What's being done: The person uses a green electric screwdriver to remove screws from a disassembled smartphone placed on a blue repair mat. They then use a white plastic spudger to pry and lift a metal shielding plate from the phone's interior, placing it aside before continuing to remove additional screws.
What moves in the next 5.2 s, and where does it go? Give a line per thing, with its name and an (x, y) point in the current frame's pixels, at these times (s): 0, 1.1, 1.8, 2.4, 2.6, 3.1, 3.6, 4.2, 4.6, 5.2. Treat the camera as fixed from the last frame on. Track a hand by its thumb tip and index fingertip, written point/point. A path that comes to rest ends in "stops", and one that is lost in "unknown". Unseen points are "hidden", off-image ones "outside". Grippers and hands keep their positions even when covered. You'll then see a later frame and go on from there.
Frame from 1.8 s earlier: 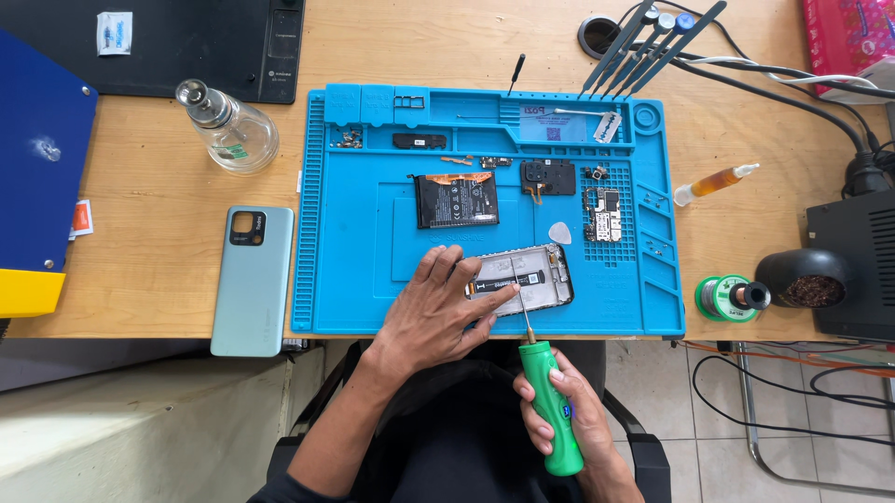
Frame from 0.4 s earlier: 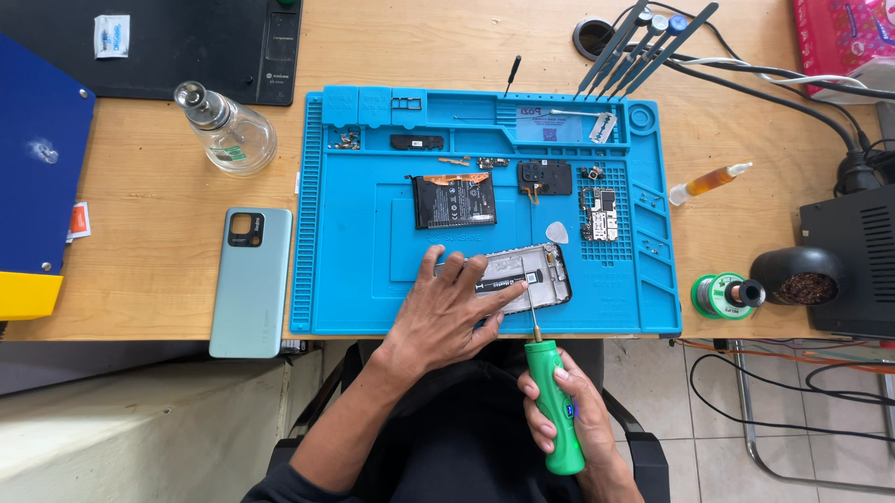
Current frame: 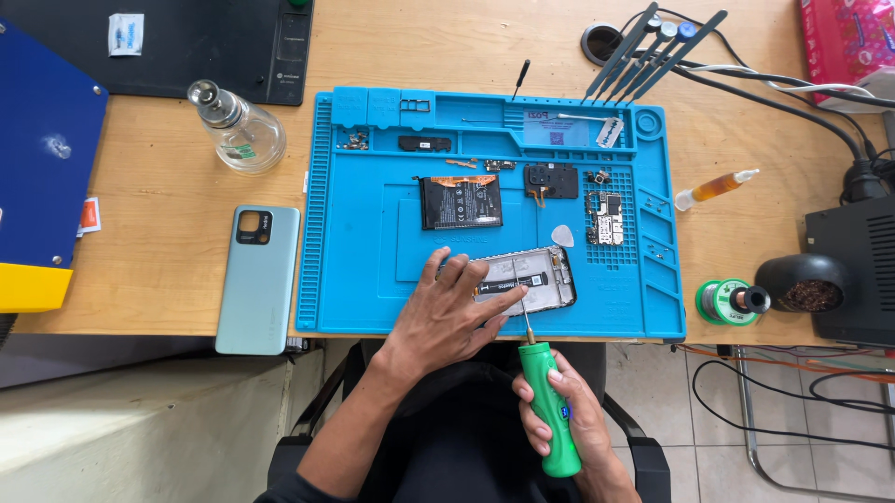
green electric screwdriver: (547, 401) (635, 350) (617, 319) (617, 319) stops
disassembled smartphone frame: (509, 284) (483, 273) stops
left hand: (504, 317)/(522, 287) (479, 313)/(471, 265) (543, 335)/(512, 273) (544, 336)/(517, 275) stops
right hand: (547, 371)/(534, 366) (617, 372)/(619, 323) (604, 343)/(598, 295) (602, 343)/(596, 294) (601, 342)/(595, 293) (598, 341)/(593, 294) stops

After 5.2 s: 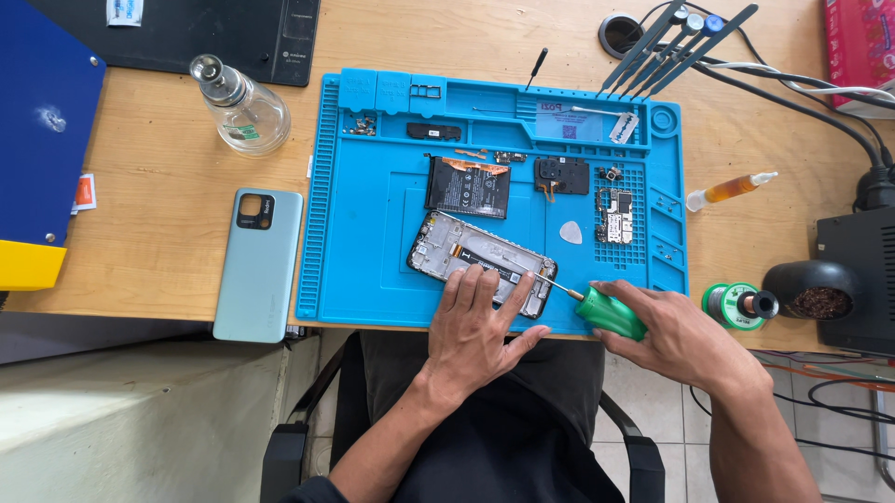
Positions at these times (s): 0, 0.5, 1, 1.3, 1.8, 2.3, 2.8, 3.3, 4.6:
green electric screwdriver: (615, 316) (612, 314) (613, 319) (616, 329) (617, 335) (616, 340) (639, 330) (625, 314) (621, 316)
left hand: (547, 330)/(529, 272) (546, 330)/(530, 271) (506, 296)/(500, 268) (497, 303)/(494, 269) (491, 301)/(498, 294) (479, 304)/(483, 304) (398, 263)/(402, 266) (357, 145)/(349, 135) (546, 329)/(528, 279)
right hand: (596, 338)/(595, 287) (595, 336)/(594, 285) (594, 343)/(586, 288) (597, 351)/(587, 296) (602, 354)/(590, 302) (599, 359)/(587, 310) (620, 353)/(614, 299) (603, 338)/(600, 282) (601, 337)/(597, 285)

